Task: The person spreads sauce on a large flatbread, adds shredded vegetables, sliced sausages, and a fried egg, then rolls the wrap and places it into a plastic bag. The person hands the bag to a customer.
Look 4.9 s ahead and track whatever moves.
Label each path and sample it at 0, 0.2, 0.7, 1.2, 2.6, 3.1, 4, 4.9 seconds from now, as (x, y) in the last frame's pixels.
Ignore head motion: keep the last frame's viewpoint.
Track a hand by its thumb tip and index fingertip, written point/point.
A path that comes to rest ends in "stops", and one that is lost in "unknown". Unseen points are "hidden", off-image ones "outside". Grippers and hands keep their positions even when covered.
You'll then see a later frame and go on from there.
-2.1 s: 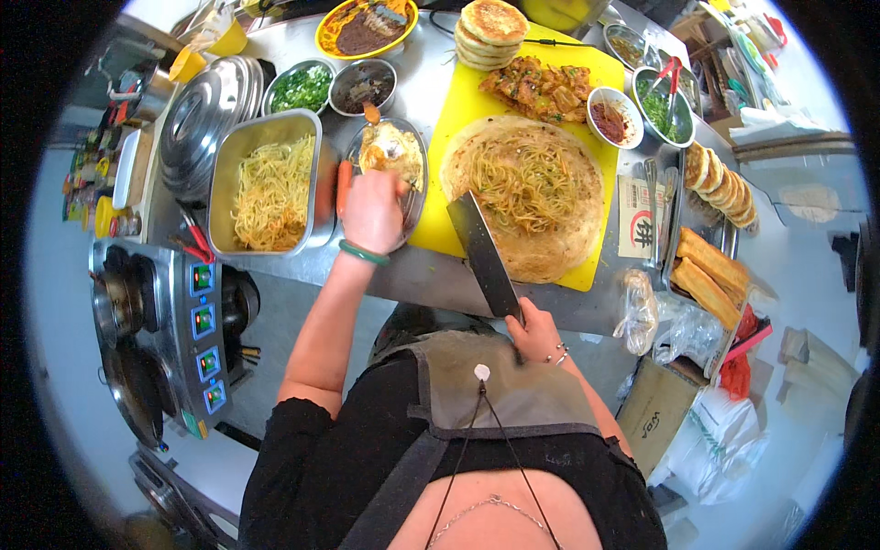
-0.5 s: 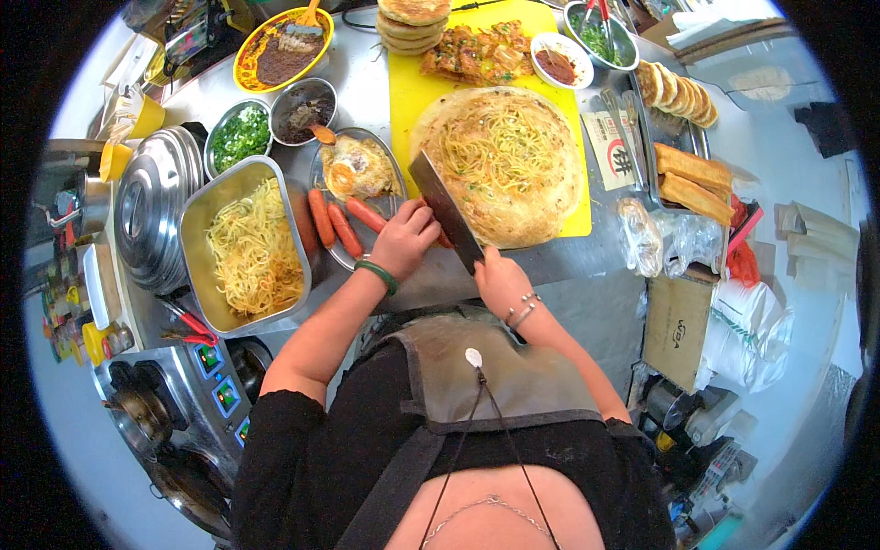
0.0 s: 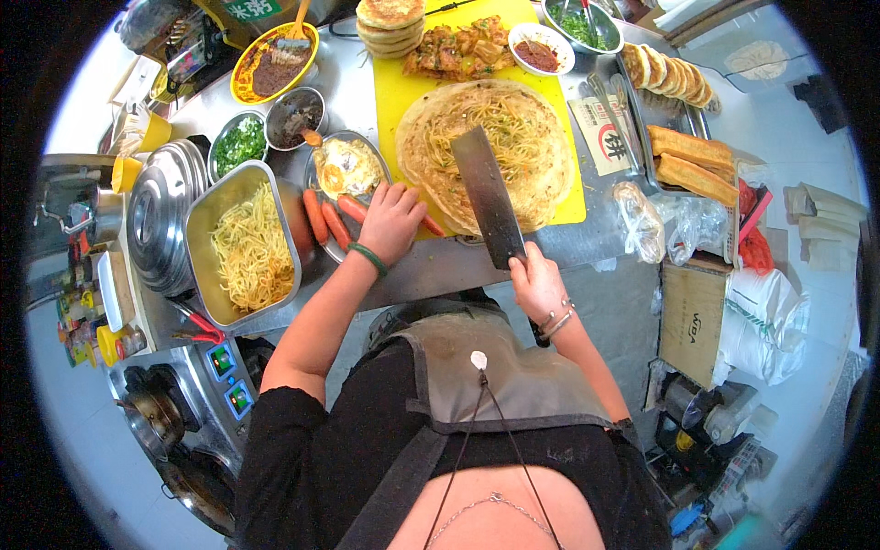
cleaver with black handle: (488, 201) (497, 213) (524, 205) (530, 204) (469, 237) (474, 210) (452, 221) (533, 204)
pink sausage: (428, 223) (427, 213) (476, 139) hidden (457, 136) stops
pink sausage half: hidden hidden (514, 180) (512, 153) (508, 128) stops
fried egg: (346, 168) (346, 168) (346, 168) (346, 168) (369, 169) (363, 167) (424, 195) (440, 196)
left hand: (416, 219)/(421, 207) (407, 212)/(413, 200) (462, 143)/(457, 132) (496, 158)/(504, 149) (354, 164)/(334, 172) (358, 163)/(344, 160) (424, 227)/(417, 210) (460, 144)/(469, 137)
right hand: (509, 262)/(517, 259) (519, 269)/(525, 266) (577, 233)/(567, 213) (587, 217)/(578, 201) (511, 282)/(509, 272) (515, 257)/(515, 246) (489, 275)/(494, 267) (539, 269)/(545, 265)

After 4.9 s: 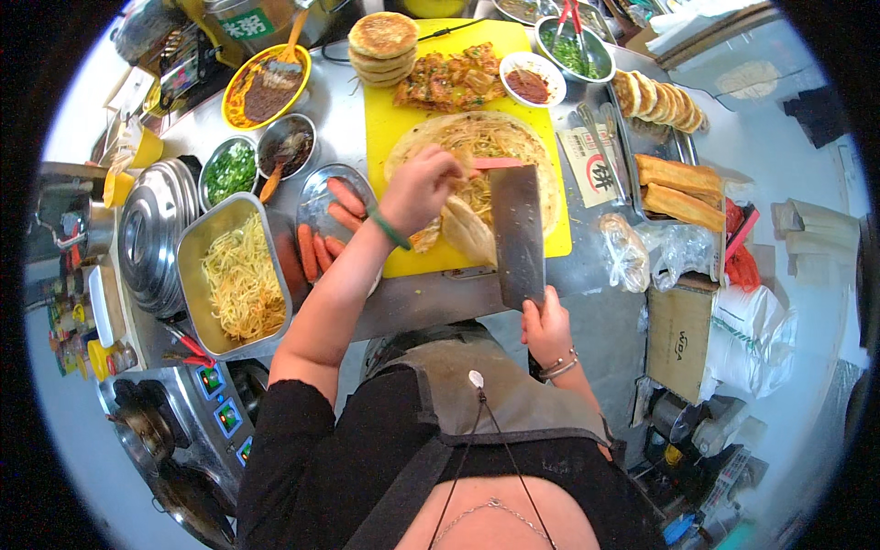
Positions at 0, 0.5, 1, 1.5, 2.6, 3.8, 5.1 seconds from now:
cleaver with black handle: (518, 239) (529, 252) (532, 226) (526, 227) (527, 236) (572, 203) hidden
fried egg: (426, 234) (416, 223) (418, 225) (424, 227) (460, 183) (479, 189) (466, 199)
left hand: (447, 181)/(456, 175) (405, 213)/(404, 198) (411, 233)/(413, 220) (415, 235)/(418, 227) (473, 231)/(474, 221) (471, 226)/(482, 203) (428, 276)/(420, 261)
right hand: (523, 303)/(529, 299) (545, 307)/(551, 305) (554, 274)/(558, 271) (551, 278)/(554, 276) (557, 286)/(560, 285) (575, 261)/(582, 227) (525, 214)/(532, 207)

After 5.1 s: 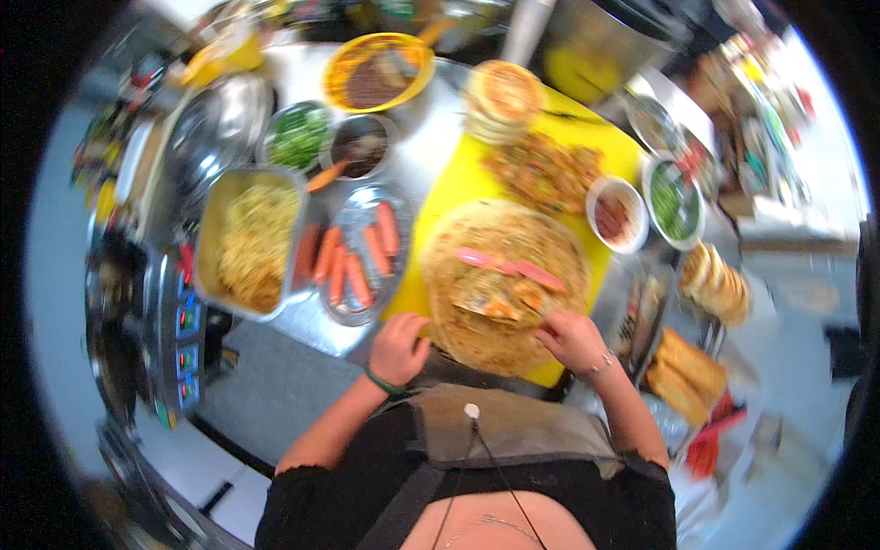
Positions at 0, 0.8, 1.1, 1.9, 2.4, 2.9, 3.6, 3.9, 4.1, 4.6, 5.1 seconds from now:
sauce brush with wooden handle: (337, 168) (359, 143) (367, 150) (506, 270) (514, 293) (574, 309) (559, 325) (574, 339) (566, 299) (383, 151) (387, 159)
left hand: (421, 337)/(422, 320) (371, 188)/(357, 175) (377, 187)/(351, 167) (422, 295)/(431, 278) (460, 312)/(466, 297) (454, 305)/(459, 290) (449, 318)/(457, 303) (428, 322)/(434, 305) (402, 321)/(406, 304) (365, 338)/(365, 323) (362, 327)/(364, 314)
right hand: (536, 334)/(546, 331) (363, 144)/(368, 139) (377, 144)/(375, 143) (535, 309)/(534, 293) (525, 327)/(522, 310) (570, 330)/(576, 318) (562, 354)/(567, 343) (581, 359)/(587, 348) (580, 321)/(583, 305) (383, 150)/(386, 152) (434, 144)/(423, 153)

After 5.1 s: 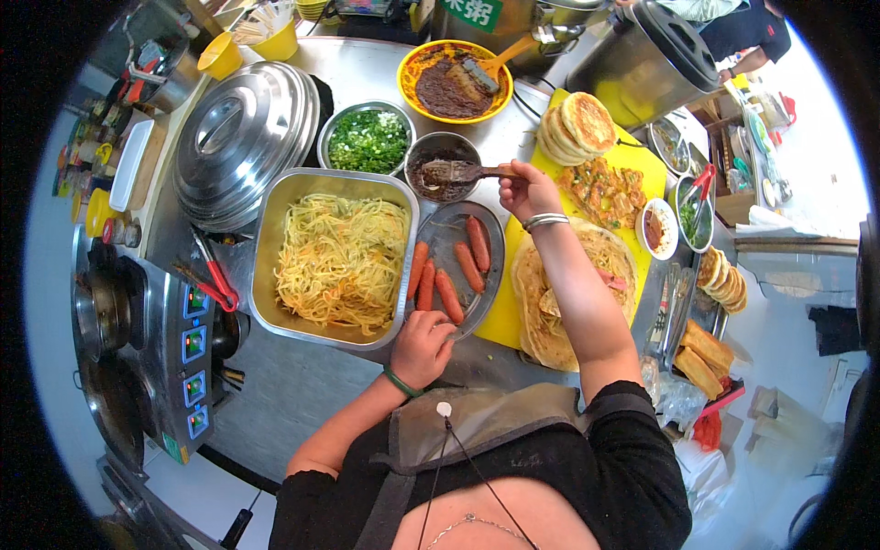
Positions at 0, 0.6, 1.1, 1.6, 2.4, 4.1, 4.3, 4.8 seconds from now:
sauce brush with wooden handle: (467, 172) (576, 322) (617, 330) (630, 326) (454, 187) stops
left hand: (449, 343)/(453, 330) (510, 344)/(522, 330) (507, 335)/(515, 323) (508, 339)/(516, 326) (448, 346)/(461, 333) (510, 362)/(521, 359) (536, 343)/(553, 338) (600, 395)/(612, 393)
right hand: (514, 161)/(502, 169) (579, 354)/(585, 342) (611, 352)/(618, 343) (627, 341)/(632, 332) (458, 169)/(438, 153) (628, 302)/(630, 294) (602, 327)/(607, 302) (613, 392)/(613, 385)

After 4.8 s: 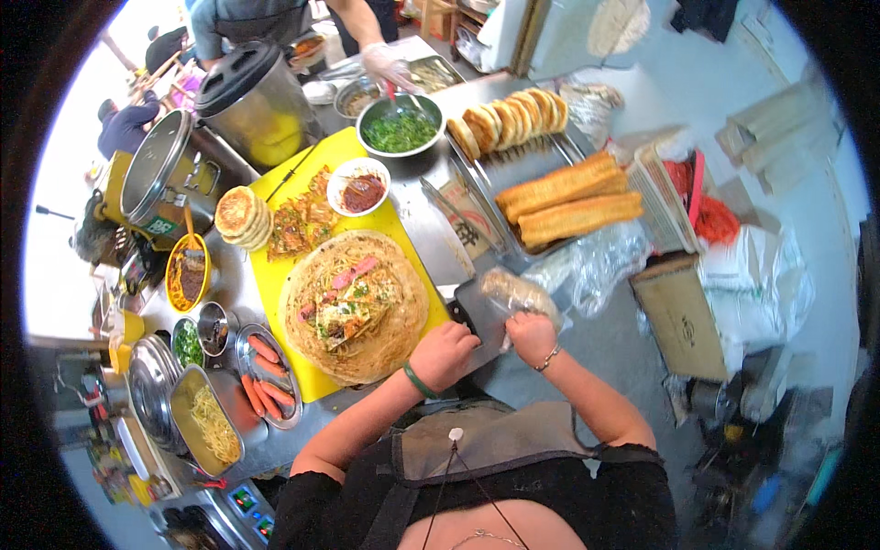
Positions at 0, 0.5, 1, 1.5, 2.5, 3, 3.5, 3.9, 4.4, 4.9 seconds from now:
large round flatbread: (353, 307) (353, 307) (353, 307) (353, 307) (353, 307) (353, 307) (354, 309) (349, 291) (357, 285) (353, 293)
wrap in clear plastic bag: (517, 296) (525, 197) (459, 52) (469, 93) (467, 79) (328, 83) (328, 83) (328, 83) (328, 83) hidden
left hand: (464, 356)/(474, 344) (387, 347)/(391, 334) (379, 371)/(378, 359) (391, 367)/(389, 355) (396, 386)/(391, 372) (378, 395)/(370, 383) (364, 372)/(358, 371) (318, 295)/(312, 297) (316, 277)/(313, 273) (356, 324)/(331, 296)
right hand: (512, 327)/(509, 321) (567, 125)/(566, 167) (484, 27)/(480, 42) (498, 75)/(492, 83) (485, 58)/(484, 61) (453, 114)/(448, 108) (420, 351)/(415, 347) (381, 273)/(383, 269) (350, 285)/(344, 260) (363, 311)/(353, 282)

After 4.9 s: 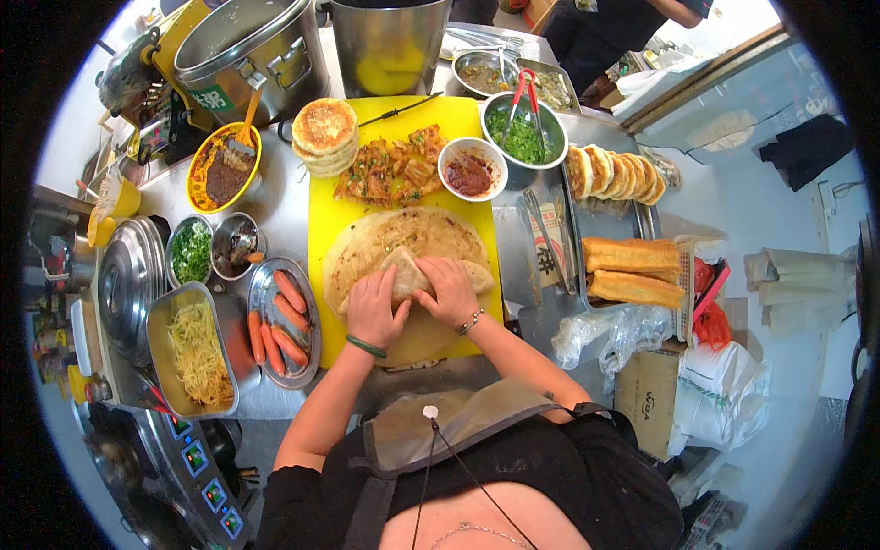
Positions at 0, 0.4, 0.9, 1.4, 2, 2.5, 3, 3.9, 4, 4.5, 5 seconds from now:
large round flatbread: (408, 268) (406, 282) (410, 287) (407, 285) (408, 284) (410, 285) (400, 282) (390, 286) stops
left hand: (403, 303)/(392, 265) (400, 321)/(399, 285) (411, 326)/(412, 296) (417, 325)/(415, 290) (427, 316)/(428, 285) (435, 317)/(450, 287) (433, 313)/(442, 284) (361, 334)/(346, 326) (356, 336)/(344, 334) (359, 320)/(349, 323) (358, 316)/(343, 302)
right hand: (415, 292)/(418, 259) (417, 314)/(421, 280) (423, 325)/(427, 292) (424, 317)/(424, 291) (422, 309)/(425, 288) (484, 298)/(489, 298) (448, 289)/(458, 290) (422, 308)/(419, 289) (422, 307)/(419, 289) stops

